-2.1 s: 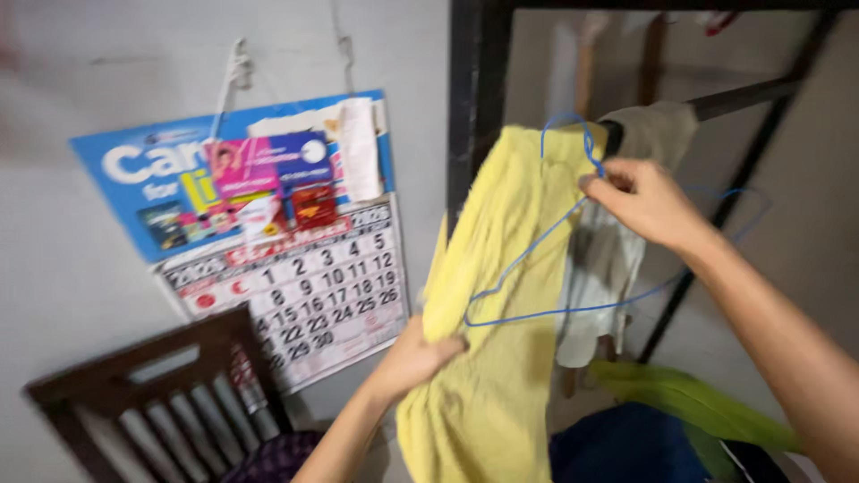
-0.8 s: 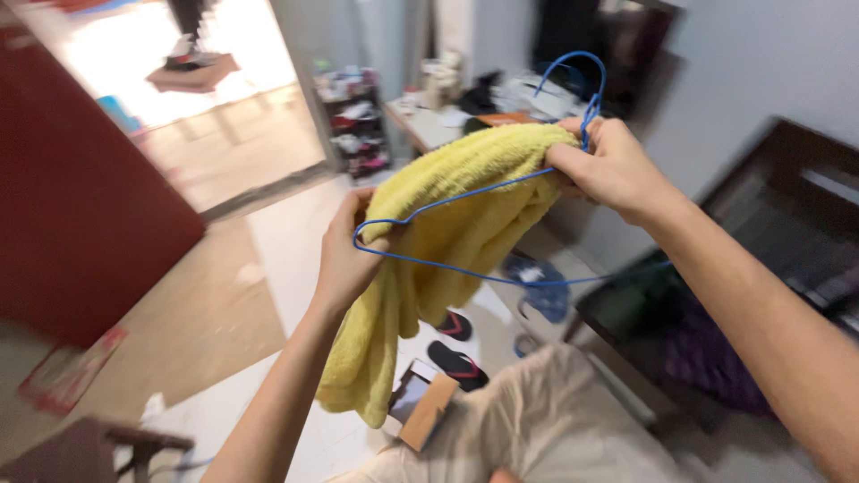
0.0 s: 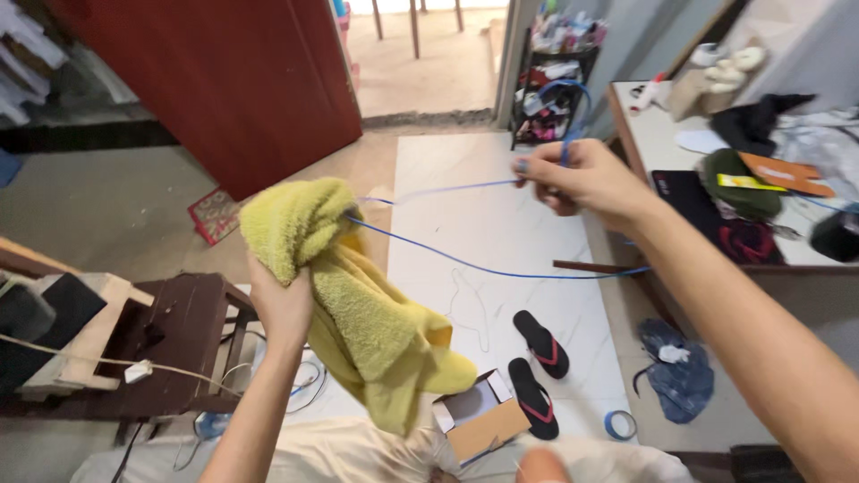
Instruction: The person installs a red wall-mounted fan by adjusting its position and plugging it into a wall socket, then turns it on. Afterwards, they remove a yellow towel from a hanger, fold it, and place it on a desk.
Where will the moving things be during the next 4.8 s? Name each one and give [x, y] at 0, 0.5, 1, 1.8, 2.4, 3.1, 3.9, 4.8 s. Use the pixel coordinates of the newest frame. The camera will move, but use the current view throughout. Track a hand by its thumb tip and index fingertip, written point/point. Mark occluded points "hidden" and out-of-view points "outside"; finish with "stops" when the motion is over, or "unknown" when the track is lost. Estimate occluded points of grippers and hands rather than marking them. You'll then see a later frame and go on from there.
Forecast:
yellow towel: [352, 295] [333, 208] [332, 193] [337, 159] [343, 144] [340, 150] [341, 28] outside
blue wire hanger: [523, 221] [481, 148] [435, 152] [453, 176] [464, 170] [429, 146] [486, 26] outside
grey wire hanger: [468, 306] [468, 306] [468, 306] [468, 306] [468, 306] [427, 147] [479, 22] outside
left hand: [303, 265]/[266, 236] [320, 203]/[289, 190] [320, 200]/[300, 197] [324, 168]/[311, 159] [332, 145]/[317, 134] [328, 156]/[311, 149] [305, 1]/outside outside
right hand: [523, 166]/[524, 185] [454, 141]/[455, 144] [410, 162]/[413, 164] [434, 188]/[436, 191] [441, 184]/[440, 179] [425, 136]/[425, 136] outside outside

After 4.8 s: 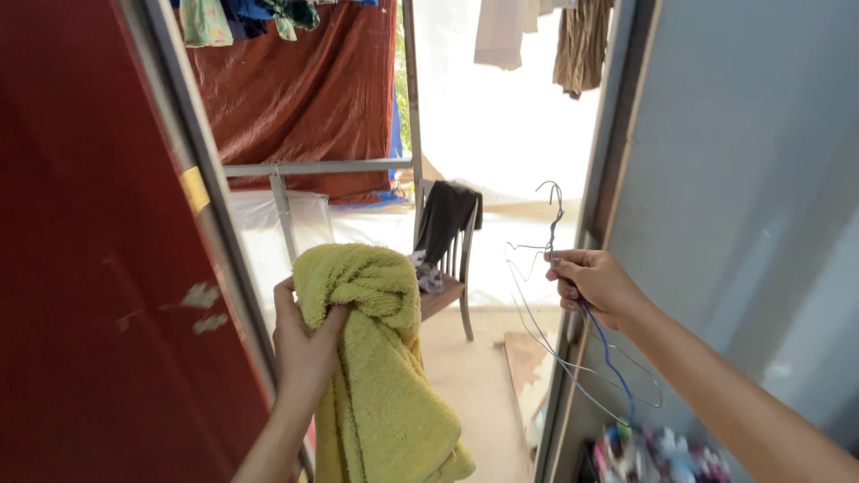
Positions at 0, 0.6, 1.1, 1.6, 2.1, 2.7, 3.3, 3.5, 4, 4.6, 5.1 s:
yellow towel: [376, 362] [402, 237] [391, 191] [390, 183] [385, 185] [377, 192] [375, 229] [394, 259] [458, 302] [609, 313] outside
blue wire hanger: [591, 329] [503, 211] [480, 175] [500, 140] [520, 132] hidden hidden hidden hidden hidden hidden
grey wire hanger: [574, 329] [492, 191] [460, 155] [476, 129] [495, 120] hidden hidden hidden hidden hidden hidden
left hand: [344, 301]/[311, 280] [380, 195]/[358, 185] [374, 155]/[362, 149] [375, 157]/[362, 149] [369, 169]/[354, 162] [365, 170]/[354, 157] [333, 158]/[342, 157] [334, 189]/[327, 170] [384, 230]/[383, 216] [559, 251]/[556, 245] [773, 250]/[756, 242]
right hand: [558, 262]/[545, 260] [510, 176]/[503, 176] [492, 146]/[489, 144] [518, 95]/[519, 105] [554, 88]/[547, 89] [510, 112]/[524, 98] [412, 248]/[412, 246] [440, 208]/[436, 212] [535, 282]/[535, 272] [835, 318]/outside outside

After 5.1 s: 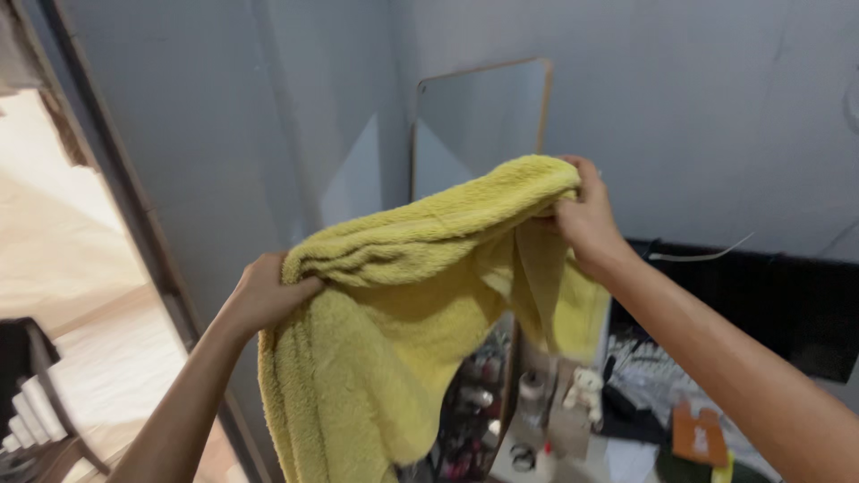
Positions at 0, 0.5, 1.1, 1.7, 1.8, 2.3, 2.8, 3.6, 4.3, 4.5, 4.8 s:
yellow towel: [409, 288] [503, 147] [466, 93] [451, 153] [455, 153] [483, 149] [475, 159] [480, 137] [460, 139] [453, 133] [469, 147]
wood-framed standing mirror: [476, 148] [476, 148] [476, 148] [476, 148] [476, 148] [453, 89] hidden hidden hidden hidden hidden
left hand: [323, 282]/[315, 282] [394, 151]/[380, 153] [401, 71]/[394, 90] [378, 50]/[384, 65] [378, 55]/[381, 67] [430, 71]/[419, 78] [428, 78]/[428, 95] [384, 62]/[381, 75] [374, 74]/[384, 81] [377, 103]/[373, 110] [390, 117]/[395, 134]
right hand: [552, 193]/[550, 158] [547, 102]/[563, 16] [521, 21]/outside [510, 36]/[520, 38] [518, 27]/[526, 28] [510, 56]/[521, 52] [513, 51]/[522, 58] [519, 48]/[531, 50] [536, 44]/[558, 53] [526, 64]/[543, 42] [520, 92]/[535, 106]

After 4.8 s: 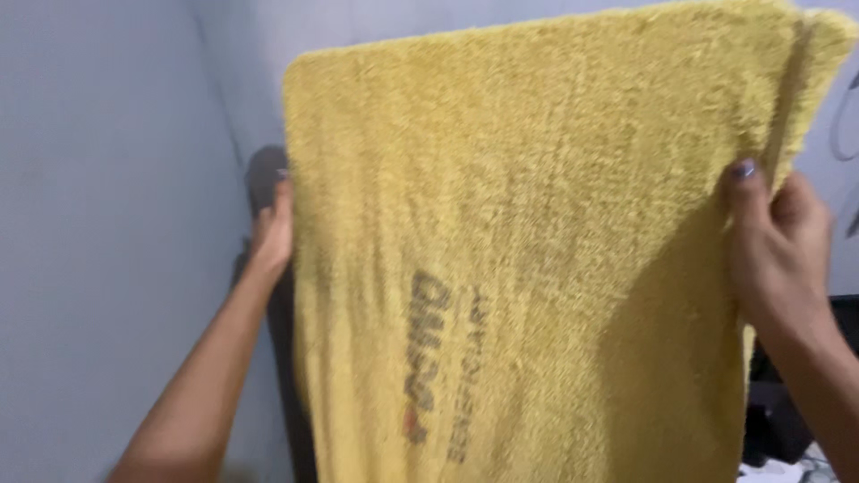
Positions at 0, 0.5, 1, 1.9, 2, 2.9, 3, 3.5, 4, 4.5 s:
yellow towel: [523, 262] [512, 322] [467, 320] [459, 326] [456, 325] [462, 325] [462, 331] [470, 335] [432, 322] [537, 425]
left hand: [284, 179]/[289, 204] [275, 176]/[250, 217] [271, 187]/[236, 232] [306, 236]/[286, 234] [308, 235]/[288, 227] [322, 227]/[278, 226] [321, 225]/[267, 228] [324, 236]/[258, 245] [306, 240]/[239, 250] [354, 286]/[250, 256]
right hand: [745, 172]/[735, 196] [724, 136]/[714, 161] [703, 121]/[690, 157] [663, 125]/[655, 146] [670, 127]/[658, 145] [668, 150]/[673, 161] [662, 151]/[663, 159] [666, 142]/[654, 146] [639, 181]/[679, 153] outside

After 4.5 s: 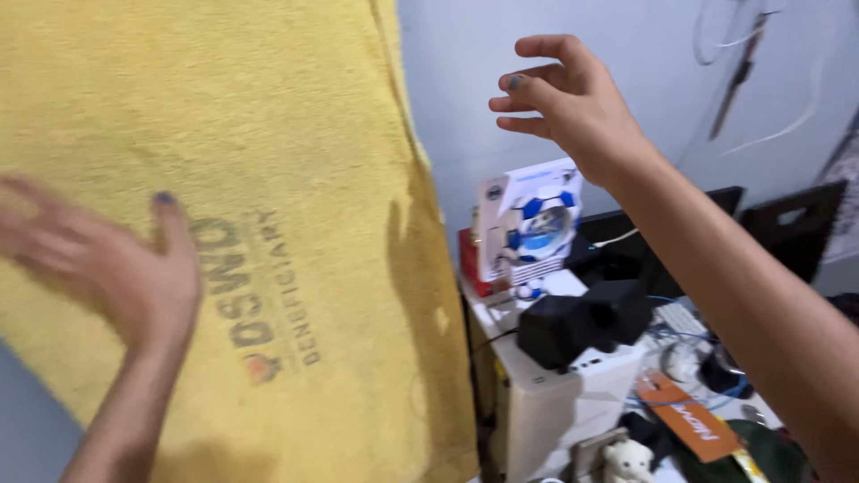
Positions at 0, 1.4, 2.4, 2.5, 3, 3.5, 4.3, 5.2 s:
orange cardboard package: [687, 416] [687, 416] [687, 416] [692, 319] [762, 324] [743, 381] [657, 452] [686, 416]
clear plastic wrapper: hidden [580, 332] [580, 332] [580, 332] [580, 332] [580, 332] [580, 332] [625, 430]
white plastic sleeve: hidden [602, 435] [602, 435] [602, 435] [602, 435] [579, 442] hidden hidden
left hand: [157, 213]/[9, 198] [694, 314]/[691, 288] [727, 351]/[709, 336] [728, 355]/[711, 342] [678, 405]/[672, 394] [725, 395]/[699, 395] [645, 464]/[629, 453] [681, 414]/[652, 411]
right hand: [518, 78]/[523, 44] [706, 302]/[694, 294] [709, 330]/[707, 330] [703, 342]/[717, 354] [763, 318]/[776, 330] [777, 371]/[760, 378] [672, 327]/[666, 315] [711, 373]/[696, 367]

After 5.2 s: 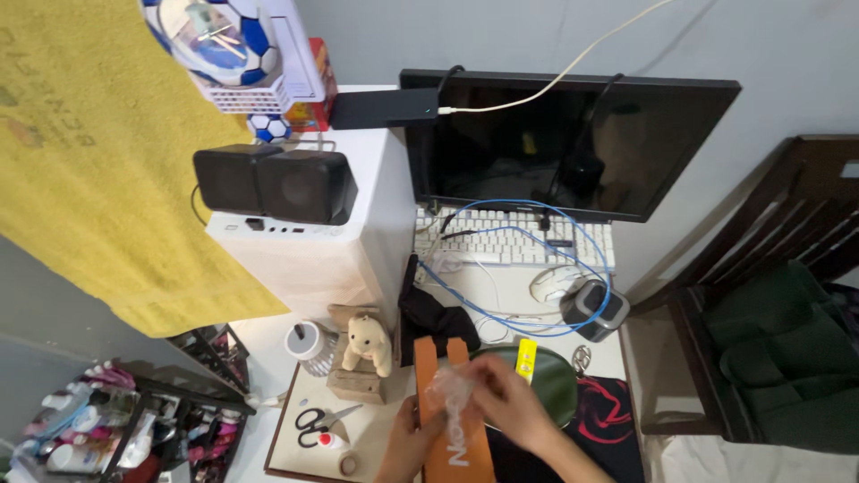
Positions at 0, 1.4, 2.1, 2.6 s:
orange cardboard package: [452, 416] [489, 369] [483, 338] [475, 360]
clear plastic wrapper: [450, 392] [486, 345] [480, 344] [470, 348]
black fabric pouch: [435, 317] [599, 336] [605, 367] [673, 425]
white plastic sleeve: hidden [432, 369] [446, 395] hidden
left hand: [443, 412]/[433, 393] [482, 366]/[460, 355] [587, 385]/[597, 332] [648, 458]/[664, 410]
right hand: [473, 390]/[467, 375] [684, 317]/[687, 284] [695, 358]/[718, 312] [712, 454]/[701, 419]

